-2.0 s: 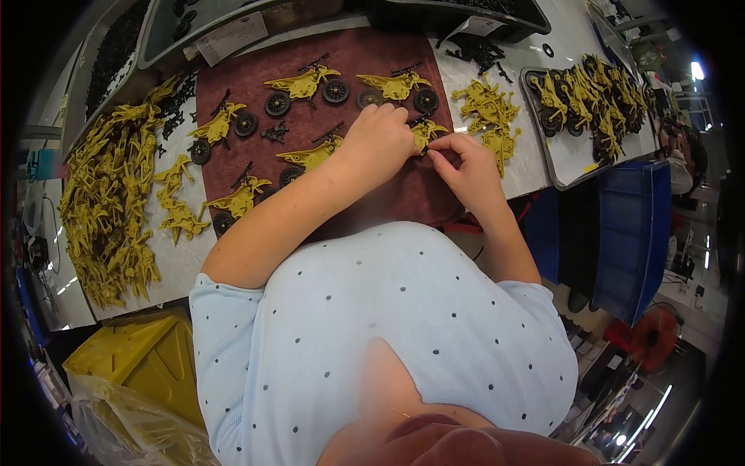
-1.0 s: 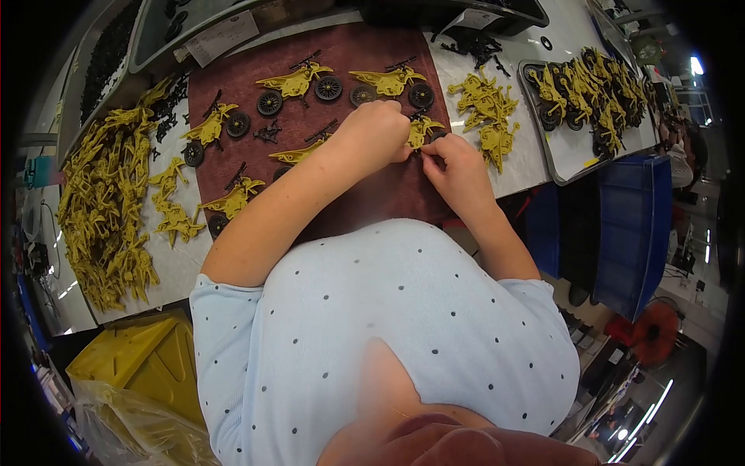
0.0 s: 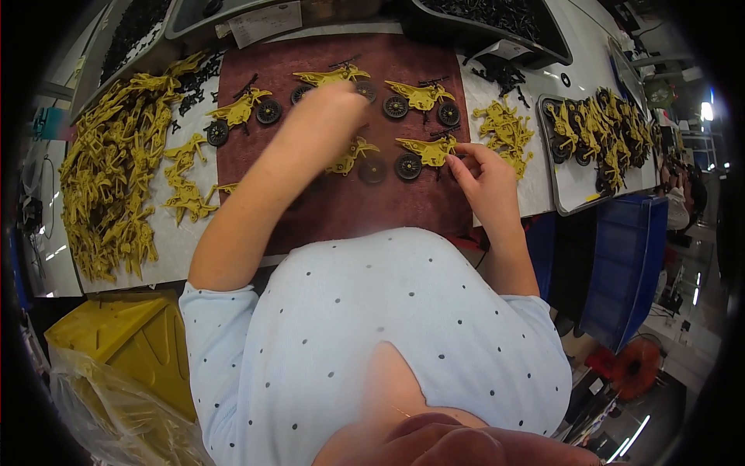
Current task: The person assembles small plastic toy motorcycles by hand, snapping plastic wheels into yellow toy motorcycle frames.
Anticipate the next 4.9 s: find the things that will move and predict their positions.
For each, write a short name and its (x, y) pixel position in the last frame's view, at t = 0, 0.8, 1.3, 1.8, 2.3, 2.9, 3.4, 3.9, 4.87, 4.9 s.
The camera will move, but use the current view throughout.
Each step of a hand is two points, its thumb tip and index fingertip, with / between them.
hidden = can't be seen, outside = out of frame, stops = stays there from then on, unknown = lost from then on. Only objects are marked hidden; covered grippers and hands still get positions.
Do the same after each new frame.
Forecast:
small black plastic part: hidden hidden (327, 99) (405, 153) (406, 150) (502, 137) (437, 149) (350, 173) stops
left hand: (358, 117)/(355, 111) (306, 126)/(309, 109) (323, 107)/(327, 93) (396, 155)/(390, 131) (396, 153)/(390, 132) (380, 154)/(386, 144) (328, 170)/(334, 141) (331, 168)/(332, 148) stops
right hand: (449, 161)/(457, 152) (435, 159)/(438, 152) (427, 161)/(430, 152) (405, 163)/(403, 148) (413, 156)/(402, 143) (509, 138)/(503, 118) (441, 150)/(441, 138) (357, 183)/(356, 174) (358, 186)/(364, 178) (358, 186)/(365, 177)

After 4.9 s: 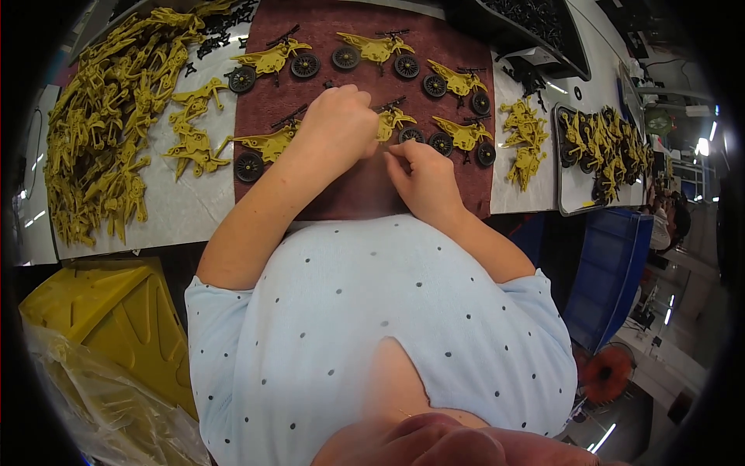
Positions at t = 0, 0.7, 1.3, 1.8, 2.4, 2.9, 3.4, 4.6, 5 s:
right hand: (388, 159)/(395, 150) (381, 154)/(389, 152) (579, 144)/(573, 145) (568, 148)/(562, 149) (565, 147)/(559, 148) (554, 143)/(549, 146) (555, 143)/(550, 146) (371, 85)/(372, 75) (328, 82)/(341, 68)

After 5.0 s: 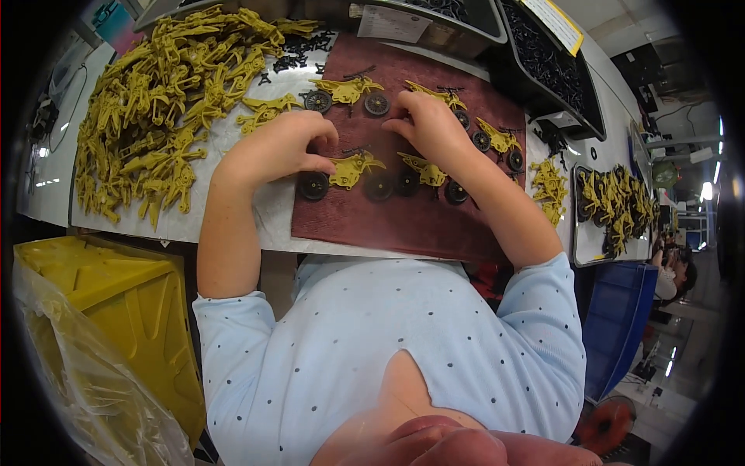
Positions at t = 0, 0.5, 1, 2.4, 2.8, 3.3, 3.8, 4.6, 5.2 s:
small black plastic part: (387, 121) (350, 191) hidden (355, 187) (356, 187) (356, 187) (353, 187) stops
small black plastic part: (395, 133) (395, 133) (395, 133) (395, 133) (395, 133) (395, 133) (395, 133) (409, 127) (326, 51)
left hand: (331, 169)/(328, 146) (334, 185)/(333, 165) (340, 181)/(337, 171) (337, 186)/(336, 169) (338, 184)/(339, 170) (340, 182)/(341, 169) (340, 177)/(341, 161) (284, 102)/(283, 96) (258, 92)/(264, 85)
right hand: (389, 124)/(401, 113) (365, 202)/(358, 191) (368, 193)/(364, 186) (366, 193)/(368, 190) (364, 193)/(371, 195) (363, 193)/(375, 195) (361, 190)/(375, 191) (410, 134)/(417, 126) (328, 57)/(331, 53)

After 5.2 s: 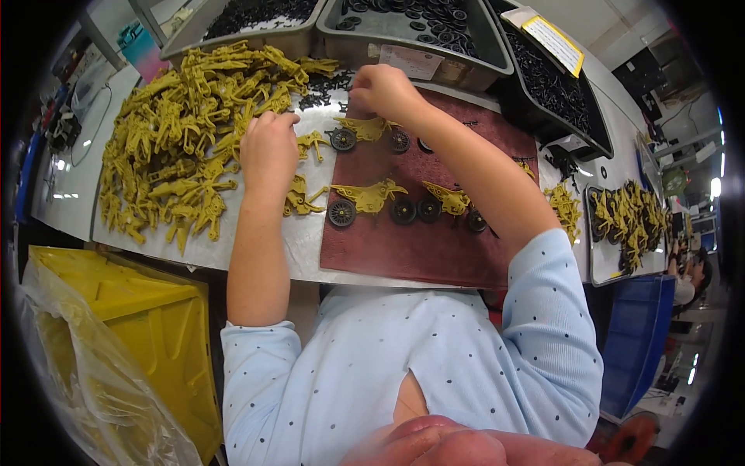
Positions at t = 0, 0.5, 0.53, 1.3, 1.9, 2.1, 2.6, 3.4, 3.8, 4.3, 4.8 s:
yellow motorcycle frame half: hidden hidden hidden (560, 239) (564, 223) (539, 227) (530, 225) (518, 212) stops
left hand: (289, 126)/(294, 119) (335, 152)/(338, 134) (335, 153)/(338, 135) (329, 145)/(330, 136) (453, 190)/(470, 171) (515, 247)/(539, 212) (502, 237)/(529, 209) (501, 224)/(515, 200) (495, 224)/(508, 203) (495, 226)/(507, 204) (501, 224)/(509, 208)
right hand: (354, 95)/(356, 90) (448, 100)/(442, 90) (468, 106)/(462, 95) (549, 242)/(571, 229) (555, 238)/(569, 208) (525, 245)/(541, 203) (532, 237)/(539, 206) (524, 215)/(531, 204) (516, 217)/(526, 206) (504, 222)/(526, 202) (503, 224)/(527, 202)

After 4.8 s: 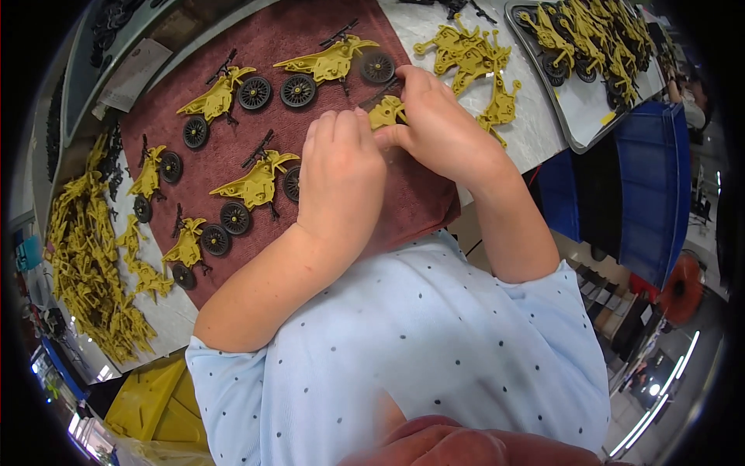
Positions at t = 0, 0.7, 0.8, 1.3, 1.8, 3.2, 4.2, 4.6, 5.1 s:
yellow toy motorcycle with black wheels: (383, 118) (383, 118) (383, 118) (383, 118) (383, 118) (387, 131) (416, 156) (425, 167) (422, 171)
yellow motorcycle frame half: (384, 114) (384, 122) (383, 123) (388, 145) (386, 144) (382, 132) (413, 155) (424, 166) (421, 168)
left hand: (363, 147)/(362, 118) (371, 148)/(367, 112) (369, 144)/(366, 110) (363, 155)/(373, 123) (363, 155)/(373, 123) (374, 145)/(373, 117) (383, 159)/(397, 132) (403, 177)/(417, 141) (398, 179)/(409, 151)
right hand: (375, 138)/(405, 80) (393, 172)/(402, 80) (398, 171)/(392, 99) (411, 177)/(392, 120) (422, 173)/(408, 119) (410, 139)/(397, 103) (411, 182)/(434, 120) (413, 191)/(437, 141) (405, 201)/(427, 143)

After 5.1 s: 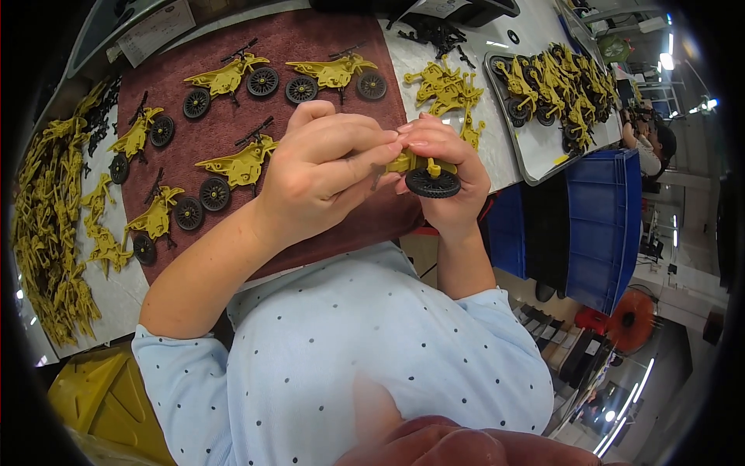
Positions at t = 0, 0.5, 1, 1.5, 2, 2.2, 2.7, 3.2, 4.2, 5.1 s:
yellow toy motorcycle with black wheels: (407, 163) (387, 131) (398, 143) (389, 138) (391, 144) (384, 143) stops
yellow motorcycle frame half: (407, 160) (388, 127) (400, 144) (391, 141) (392, 146) (384, 145) (365, 154) hidden hidden hidden
yellow motorcycle frame half: (470, 132) (470, 132) (470, 132) (470, 132) (464, 143) (462, 146) (483, 132) (252, 151) stops
left hand: (378, 177)/(396, 148) (361, 155)/(378, 137) (359, 164)/(402, 124) (366, 149)/(372, 116) (376, 155)/(367, 134) (368, 155)/(355, 141) (295, 90)/(276, 80) (222, 164)/(215, 120) (240, 186)/(238, 153) (243, 182)/(242, 152)
right hand: (383, 195)/(411, 145) (440, 142)/(439, 104) (418, 154)/(418, 121) (410, 152)/(417, 119) (428, 137)/(430, 116) (472, 135)/(481, 123) (481, 145)/(494, 137) (302, 140)/(302, 112) (266, 173)/(249, 134) (265, 173)/(249, 120)

